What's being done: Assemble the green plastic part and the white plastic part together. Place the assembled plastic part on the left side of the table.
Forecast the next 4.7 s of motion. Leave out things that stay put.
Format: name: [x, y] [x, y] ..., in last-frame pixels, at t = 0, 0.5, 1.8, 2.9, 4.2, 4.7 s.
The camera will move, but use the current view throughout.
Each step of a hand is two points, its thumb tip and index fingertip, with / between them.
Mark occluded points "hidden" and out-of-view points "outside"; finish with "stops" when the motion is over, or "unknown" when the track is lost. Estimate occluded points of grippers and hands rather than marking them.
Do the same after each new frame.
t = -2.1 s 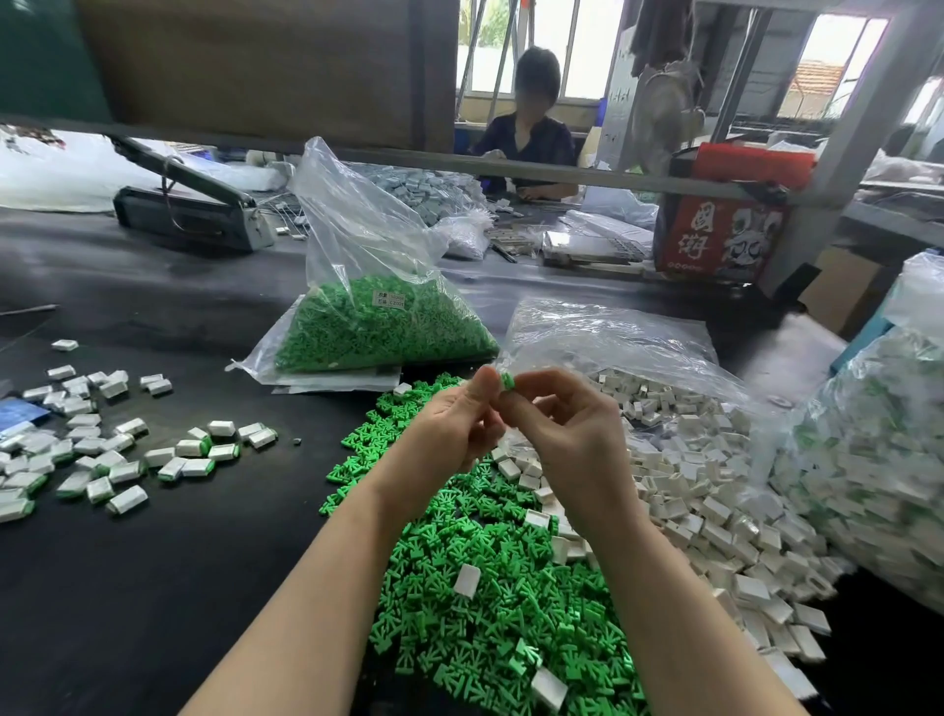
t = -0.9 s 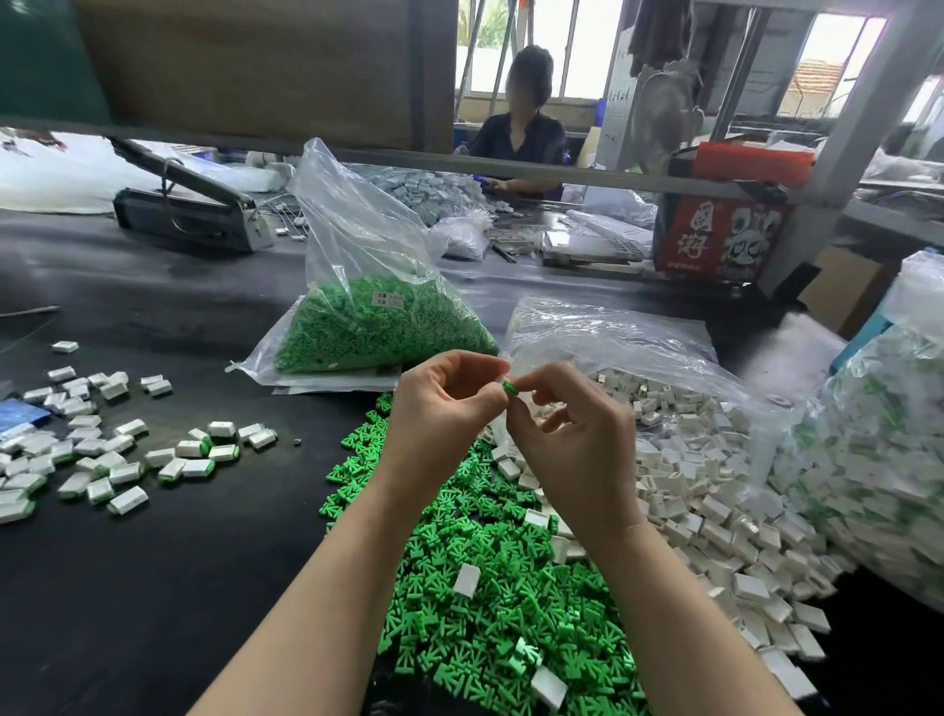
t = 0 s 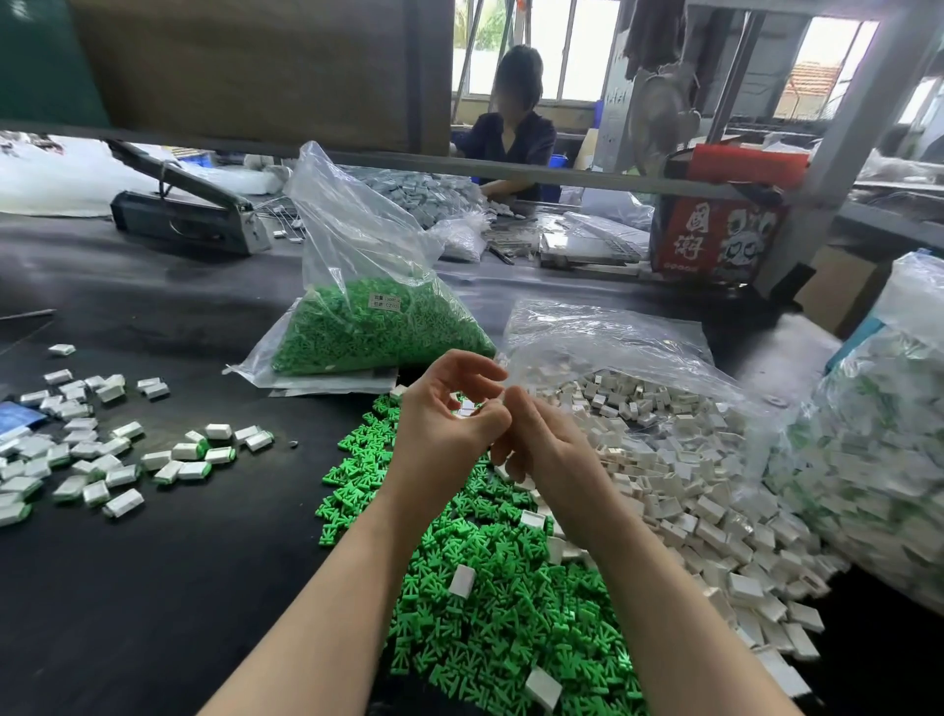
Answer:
small white plastic housing: hidden [451, 386] hidden hidden [238, 425] [238, 425]
left hand: [503, 410]/[507, 380] [510, 416]/[511, 411] [511, 417]/[509, 419] [451, 388]/[448, 385] [500, 470]/[498, 462] [468, 404]/[476, 403]
right hand: [506, 386]/[474, 418] [515, 390]/[482, 418] [513, 392]/[483, 448] [545, 384]/[521, 433] [503, 455]/[520, 455] [476, 461]/[482, 450]

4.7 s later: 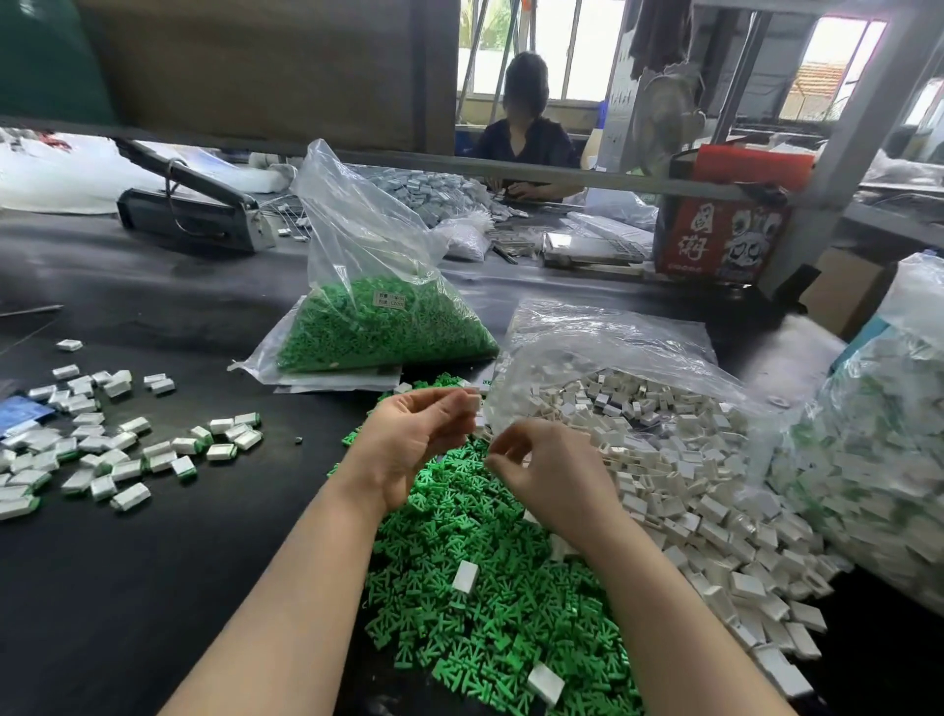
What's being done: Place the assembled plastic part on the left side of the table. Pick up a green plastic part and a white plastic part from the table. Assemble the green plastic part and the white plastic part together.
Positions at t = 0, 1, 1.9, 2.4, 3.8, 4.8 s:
small green plastic insert: hidden [510, 392] [502, 383] [520, 379] [512, 399] [515, 413]
small white plastic housing: [474, 399] hidden [490, 378] [498, 376] [503, 405] [507, 417]
left hand: [472, 401]/[480, 400] [470, 382]/[472, 368] [494, 382]/[476, 369] [505, 381]/[501, 369] [503, 404]/[505, 433] [514, 410]/[518, 438]
right hand: [479, 459]/[485, 447] [505, 409]/[506, 382] [527, 402]/[516, 383] [528, 390]/[524, 383] [518, 396]/[522, 435] [521, 408]/[535, 442]

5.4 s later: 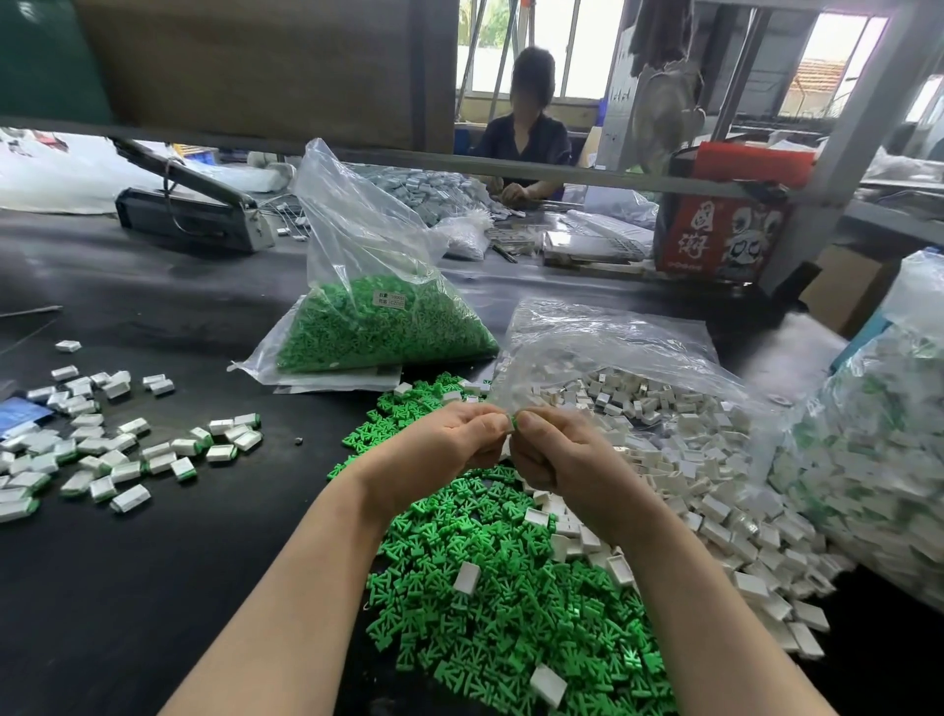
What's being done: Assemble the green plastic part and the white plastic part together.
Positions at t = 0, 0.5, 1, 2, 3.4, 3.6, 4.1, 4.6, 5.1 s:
small green plastic insert: [513, 421] [510, 427] [506, 436] [536, 389] hidden hidden hidden [500, 413] hidden
left hand: [514, 418]/[532, 446] [506, 426]/[516, 458] [503, 440]/[507, 461] [477, 402]/[461, 435] [502, 432]/[510, 454] [504, 435]/[523, 451] [496, 407]/[495, 434] [495, 412]/[492, 437] [506, 420]/[504, 447]
right hand: [516, 417]/[532, 454] [513, 422]/[537, 461] [508, 434]/[534, 469] [545, 372]/[537, 400] [495, 419]/[490, 462] [496, 423]/[492, 460] [496, 392]/[504, 443] [506, 398]/[510, 439] [513, 410]/[523, 445]

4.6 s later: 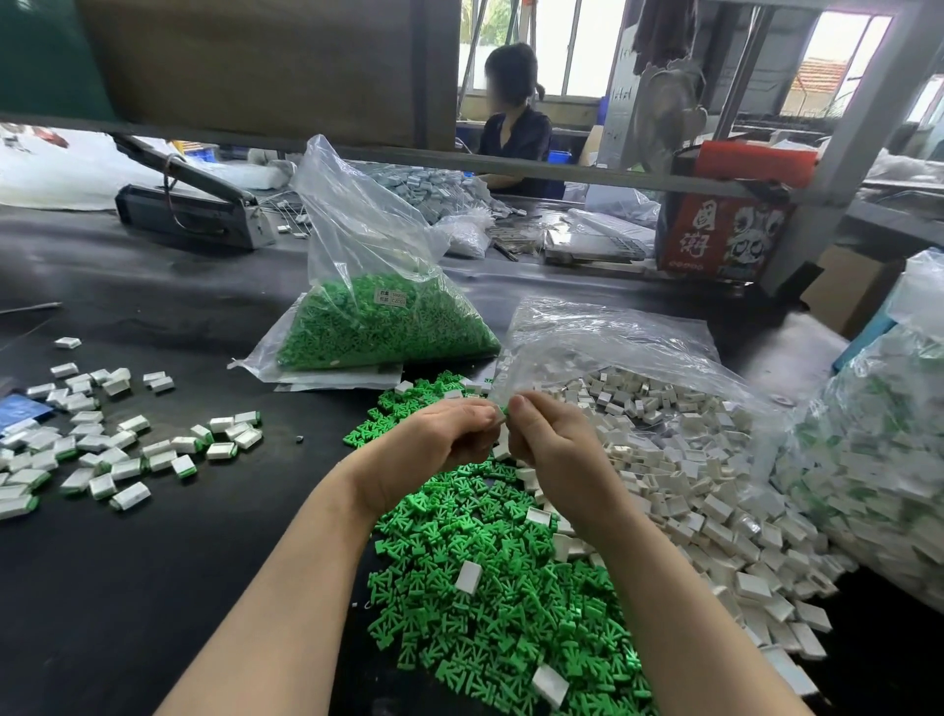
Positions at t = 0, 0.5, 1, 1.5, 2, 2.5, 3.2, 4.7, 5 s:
small green plastic insert: [503, 412] hidden hidden hidden hidden [524, 382] [516, 389] hidden hidden
left hand: [497, 411]/[494, 437] [509, 419]/[507, 446] [506, 413]/[524, 434] [512, 407]/[523, 426] [502, 385]/[518, 407] [521, 383]/[535, 369] [511, 390]/[531, 388] [498, 395]/[511, 402] [525, 415]/[524, 419]
right hand: [509, 397]/[513, 438] [516, 409]/[526, 445] [514, 399]/[508, 436] [506, 402]/[489, 434] [522, 394]/[501, 411] [528, 372]/[493, 403] [520, 385]/[488, 407] [503, 392]/[480, 422] [501, 415]/[476, 425]

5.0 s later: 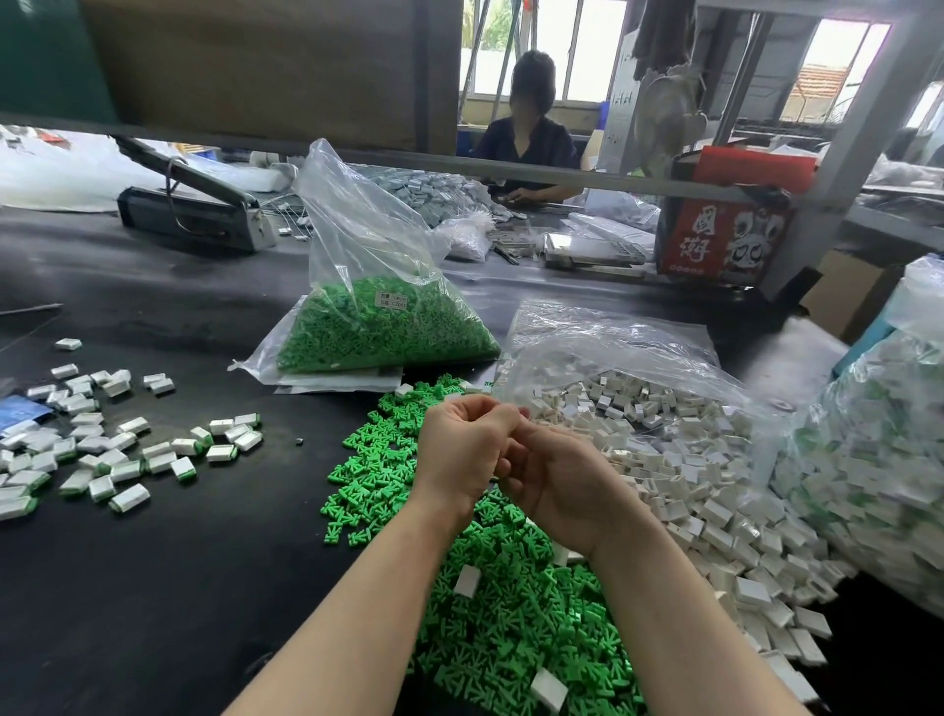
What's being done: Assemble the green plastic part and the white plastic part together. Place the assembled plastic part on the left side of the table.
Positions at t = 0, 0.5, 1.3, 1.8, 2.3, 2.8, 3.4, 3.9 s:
small white plastic housing: hidden hidden hidden [518, 395] [371, 392] [317, 417] [252, 447] [252, 447]
left hand: [525, 418]/[524, 422] [522, 418]/[530, 410] [517, 397]/[533, 394] [505, 395]/[518, 375] [375, 398]/[382, 382] [283, 429]/[293, 409] [485, 476]/[493, 460] [478, 452]/[476, 453]
right hand: [501, 418]/[476, 428] [498, 417]/[489, 427] [517, 391]/[493, 416] [514, 405]/[486, 408] [533, 421]/[516, 434] [526, 467]/[514, 471] [510, 468]/[511, 457] [495, 477]/[498, 471]

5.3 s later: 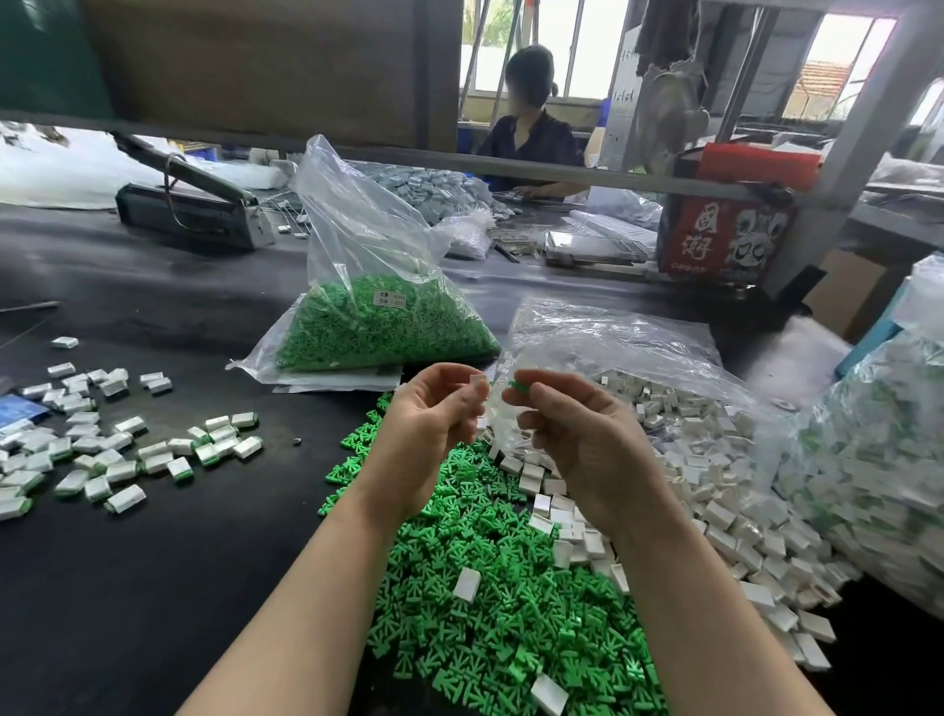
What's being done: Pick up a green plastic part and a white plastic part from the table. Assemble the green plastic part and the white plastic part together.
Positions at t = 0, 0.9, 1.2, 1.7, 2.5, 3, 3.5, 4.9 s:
small green plastic insert: [519, 387] [522, 395] [525, 395] [524, 399] [511, 409] [511, 406] [507, 419] [508, 421]
small white plastic housing: [479, 381] [499, 392] [516, 401] [515, 399] [503, 410] [504, 408] [499, 419] [502, 425]
left hand: [493, 388]/[489, 383] [508, 404]/[501, 393] [519, 408]/[520, 394] [516, 406]/[516, 399] [506, 417]/[504, 409] [512, 414]/[512, 406] [500, 425]/[504, 409] [505, 431]/[508, 422]
right hand: [533, 399]/[515, 381] [533, 395]/[529, 377] [532, 393]/[533, 383] [530, 394]/[533, 389] [510, 412]/[514, 405] [517, 405]/[499, 419] [512, 418]/[518, 452] [509, 421]/[520, 456]

